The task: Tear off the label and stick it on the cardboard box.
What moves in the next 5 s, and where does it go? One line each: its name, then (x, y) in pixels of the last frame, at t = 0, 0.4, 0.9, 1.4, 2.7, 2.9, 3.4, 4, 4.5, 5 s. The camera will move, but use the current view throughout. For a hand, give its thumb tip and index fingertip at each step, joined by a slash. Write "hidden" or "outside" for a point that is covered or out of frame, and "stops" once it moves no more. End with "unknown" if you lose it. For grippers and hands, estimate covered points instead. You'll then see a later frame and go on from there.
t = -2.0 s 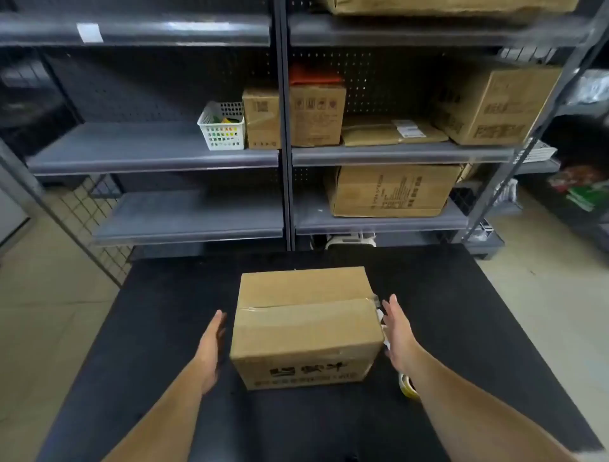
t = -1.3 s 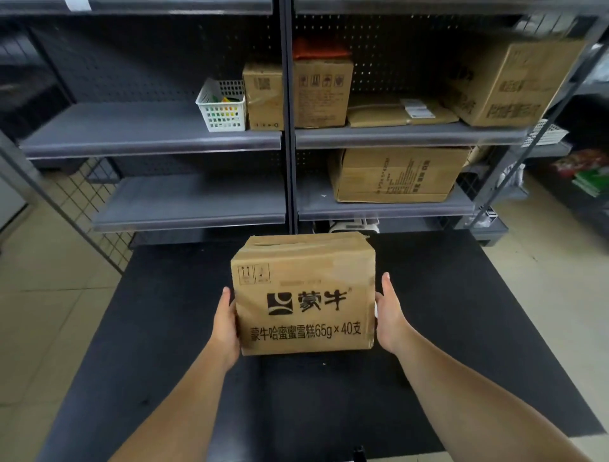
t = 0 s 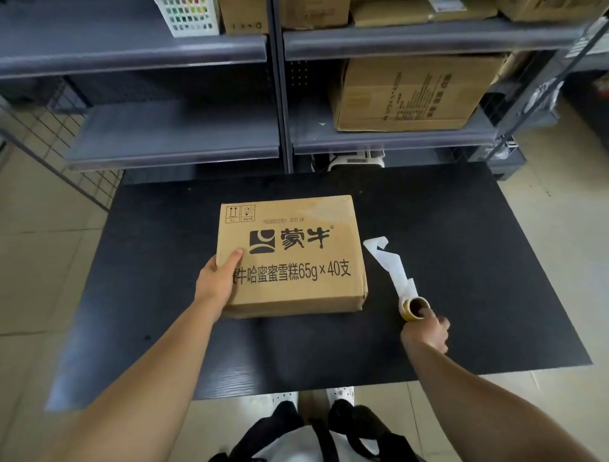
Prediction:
roll of yellow labels with white backing strip: (414, 309) (404, 297) (418, 270) (422, 272) (408, 320) stops
yellow fragile sticker: hidden hidden hidden hidden (367, 258) (345, 258) (333, 238) (329, 212) stops
left hand: (238, 249)/(234, 257) (239, 247)/(207, 235) (406, 273)/(407, 250) (418, 271)/(420, 251) (364, 242)/(363, 243) (346, 254)/(343, 235) (337, 239)/(325, 192) (319, 216)/(308, 205) (318, 205)/(306, 194) (320, 207)/(305, 197)
right hand: (414, 331)/(421, 313) (399, 299)/(399, 302) (419, 263)/(414, 270) (426, 281)/(416, 274) (411, 335)/(411, 330) (396, 328)/(399, 330) (347, 230)/(340, 231) (338, 214)/(336, 214) (338, 205)/(340, 206) (336, 206)/(343, 210)

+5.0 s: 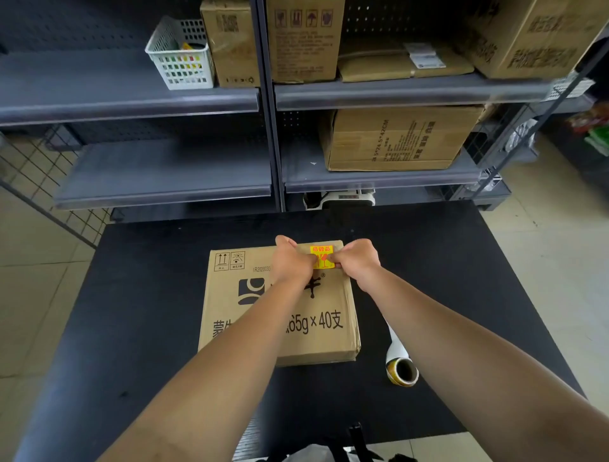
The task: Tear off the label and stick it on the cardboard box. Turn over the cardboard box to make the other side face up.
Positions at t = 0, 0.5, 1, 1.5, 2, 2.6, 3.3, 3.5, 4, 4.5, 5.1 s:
brown cardboard box with black printed logo: (280, 304) (280, 304) (280, 304) (280, 304) (280, 304) (281, 305) (275, 309) (277, 312) (275, 309) (272, 305) (266, 321)
yellow fragile sticker: (323, 256) (323, 257) (321, 257) (323, 258) (322, 257) (326, 258) (329, 342) (329, 349) (328, 339) hidden hidden
left hand: (311, 254)/(296, 245) (304, 259)/(292, 242) (315, 247)/(299, 237) (304, 246)/(301, 244) (296, 232)/(289, 220) (204, 255)/(231, 281) (211, 282)/(221, 292) (218, 294)/(215, 298) (233, 319)/(222, 346) (237, 283)/(234, 292) (241, 282)/(223, 289)
right hand: (327, 253)/(334, 256) (329, 254)/(339, 256) (330, 244)/(339, 242) (338, 246)/(343, 242) (339, 241)/(341, 249) (350, 251)/(338, 284) (337, 268)/(333, 278) (342, 281)/(340, 285) (283, 259)/(304, 223) (305, 280)/(321, 272) (288, 307)/(311, 277)

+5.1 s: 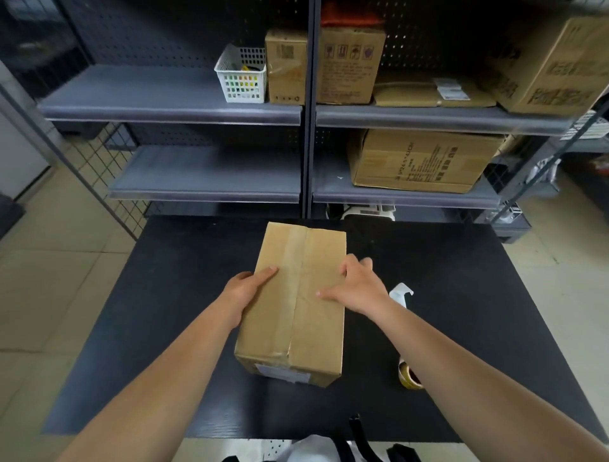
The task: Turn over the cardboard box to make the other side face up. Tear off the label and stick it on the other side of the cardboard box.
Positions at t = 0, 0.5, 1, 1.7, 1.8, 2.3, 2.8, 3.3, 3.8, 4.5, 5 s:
brown cardboard box with black printed logo: (295, 303) (294, 304) (303, 298) (309, 308) (309, 307) (302, 326) (300, 334) (302, 330) stops
roll of yellow labels with white backing strip: (409, 375) (409, 375) (409, 375) (409, 375) (409, 375) (411, 373) (412, 372) (414, 370) (416, 322) (418, 315) (424, 317)
left hand: (278, 264)/(257, 274) (266, 322)/(256, 335) (265, 259)/(246, 264) (249, 381)/(248, 331) (262, 369)/(255, 333) (261, 307)/(256, 321) (264, 310)/(257, 332) (263, 309)/(255, 331) (336, 298)/(338, 285) (415, 316)/(414, 301) (406, 292)/(410, 290)
right hand: (317, 291)/(338, 269) (304, 258)/(334, 235) (354, 299)/(378, 296) (357, 374)/(375, 324) (352, 366)/(366, 329) (345, 312)/(353, 314) (388, 313)/(379, 324) (418, 395)/(414, 379) (416, 320)/(412, 321) (420, 321)/(409, 317) (426, 327)/(417, 324)

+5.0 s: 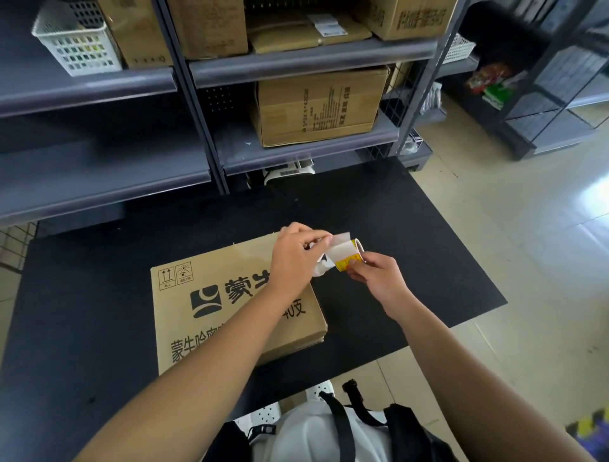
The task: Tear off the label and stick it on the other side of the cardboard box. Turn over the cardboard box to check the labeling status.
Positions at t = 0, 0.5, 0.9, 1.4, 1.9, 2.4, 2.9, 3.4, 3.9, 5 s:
roll of yellow labels with white backing strip: (348, 254) (350, 302) stops
yellow fragile sticker: (337, 239) (284, 266) (263, 281) (267, 282) (267, 265) (273, 248) stops
left hand: (325, 236)/(328, 233) (274, 258)/(279, 259) (269, 280)/(257, 247) (279, 286)/(273, 245) (260, 270)/(248, 257) (269, 244)/(243, 222) (262, 248)/(247, 231) (264, 246)/(253, 234) (262, 238)/(249, 239) (255, 247)/(249, 229)
right hand: (353, 262)/(345, 262) (354, 315)/(358, 306) (355, 297)/(356, 306) (274, 274)/(271, 276) (277, 265)/(277, 262) (278, 243)/(286, 237) (282, 242)/(289, 236) (283, 243)/(289, 237) (270, 231)/(284, 232) (286, 241)/(288, 233)

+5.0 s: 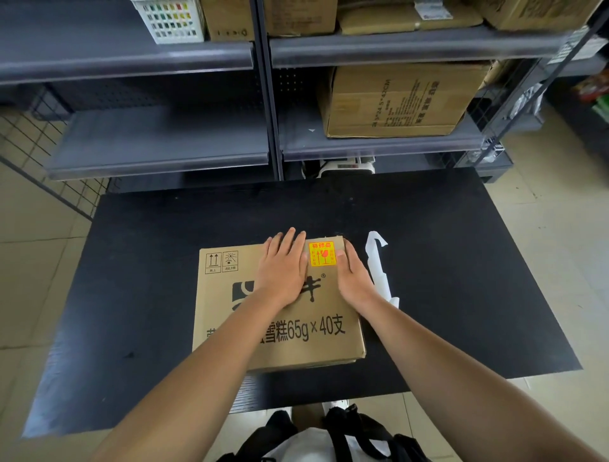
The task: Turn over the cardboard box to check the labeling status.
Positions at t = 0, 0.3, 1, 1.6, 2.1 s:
brown cardboard box with black printed logo: (278, 304) (278, 304) (270, 294) (278, 275) (278, 277)
yellow fragile sticker: (323, 253) (323, 253) (324, 248) (333, 310) (333, 310)
left hand: (304, 248)/(300, 227) (206, 217)/(189, 203) (183, 228)/(213, 250) (212, 258)/(223, 265) (211, 268)/(219, 269)
right hand: (337, 248)/(340, 238) (354, 234)/(347, 253) (353, 201)/(340, 241) (338, 256)/(343, 262) (335, 257)/(344, 258)

